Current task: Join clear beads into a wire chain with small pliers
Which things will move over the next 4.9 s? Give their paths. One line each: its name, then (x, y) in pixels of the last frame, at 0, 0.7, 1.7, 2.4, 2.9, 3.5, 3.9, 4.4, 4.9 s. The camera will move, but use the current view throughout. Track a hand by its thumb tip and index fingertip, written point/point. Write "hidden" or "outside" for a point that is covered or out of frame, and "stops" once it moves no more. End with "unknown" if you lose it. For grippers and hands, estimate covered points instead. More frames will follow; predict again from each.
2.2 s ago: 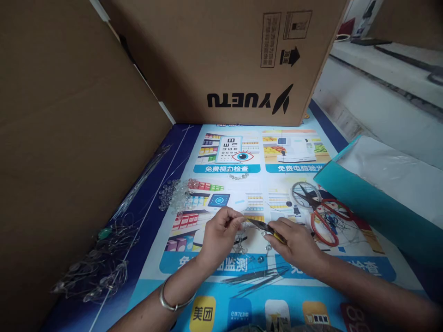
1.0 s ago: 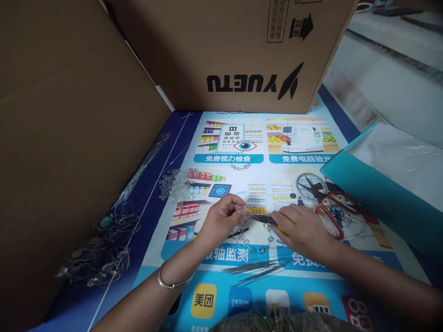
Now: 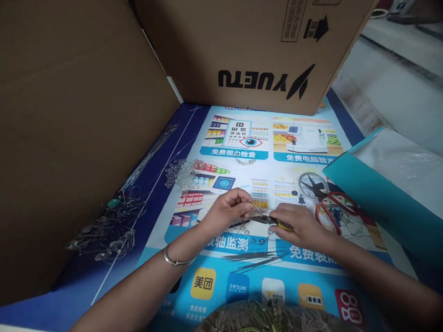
yellow-handled pliers: (270, 220) (271, 219) (271, 220) (270, 222) (270, 221) (272, 225) (273, 228) (274, 230) (276, 217)
wire chain with clear beads: (247, 223) (247, 223) (248, 223) (249, 224) (250, 221) (250, 225) (252, 227) (251, 227) (248, 213)
left hand: (251, 206)/(250, 204) (250, 204)/(248, 204) (252, 206)/(250, 207) (254, 206)/(251, 208) (253, 206)/(251, 206) (256, 214)/(256, 216) (255, 219)/(258, 220) (254, 218)/(255, 223) (245, 198)/(246, 201)
right hand: (273, 229)/(267, 216) (275, 229)/(270, 215) (275, 231)/(271, 216) (276, 228)/(274, 219) (276, 227)/(275, 219) (276, 232)/(275, 229) (278, 235)/(274, 231) (279, 237)/(276, 232) (281, 225)/(280, 217)

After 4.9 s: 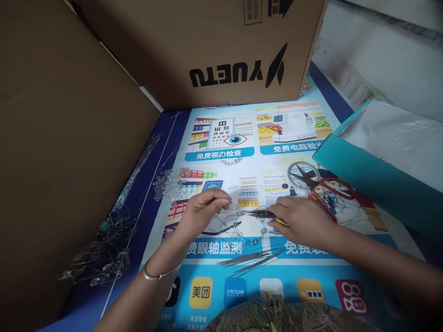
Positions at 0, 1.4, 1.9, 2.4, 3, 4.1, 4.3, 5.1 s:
wire chain with clear beads: (233, 216) (242, 221) stops
left hand: (229, 201)/(230, 203) (242, 212)/(247, 210) (244, 210)/(246, 210) (242, 209)/(244, 208) (243, 209)/(244, 209) (242, 209)/(244, 209) (241, 210)/(244, 209) (237, 210)/(245, 210)

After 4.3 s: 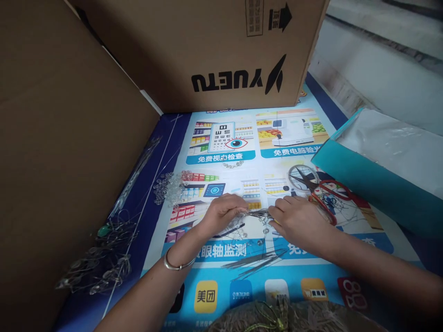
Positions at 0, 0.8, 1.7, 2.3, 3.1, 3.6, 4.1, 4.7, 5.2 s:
right hand: (274, 221)/(275, 216) (275, 218)/(274, 210) (272, 215)/(268, 210) (273, 217)/(269, 209) (272, 218)/(269, 211) (271, 219)/(268, 214) (270, 219)/(269, 216) stops

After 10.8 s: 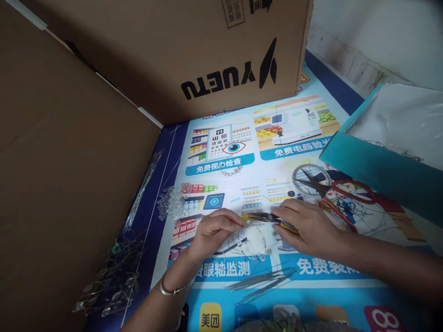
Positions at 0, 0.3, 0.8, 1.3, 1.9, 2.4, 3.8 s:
yellow-handled pliers: (270, 218) (271, 217) (271, 220) (268, 222) (268, 222) (269, 223) (285, 223)
right hand: (279, 226)/(271, 214) (279, 225)/(272, 213) (278, 227)/(271, 216) (279, 227)/(274, 220) (279, 225)/(276, 221) (280, 226)/(275, 222) (287, 234)/(285, 217)

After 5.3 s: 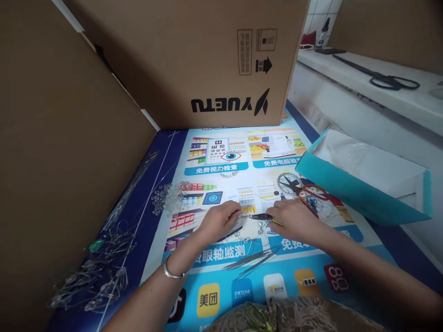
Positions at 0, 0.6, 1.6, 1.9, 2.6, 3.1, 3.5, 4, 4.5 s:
yellow-handled pliers: (267, 217) (257, 217) (262, 218) (261, 218) (257, 219) stops
left hand: (238, 213)/(242, 213) (239, 211)/(240, 210) (238, 211)/(240, 215) (238, 214)/(241, 216) (236, 222)/(245, 219) stops
right hand: (271, 223)/(271, 216) (267, 219)/(267, 218) (268, 224)/(265, 215) stops

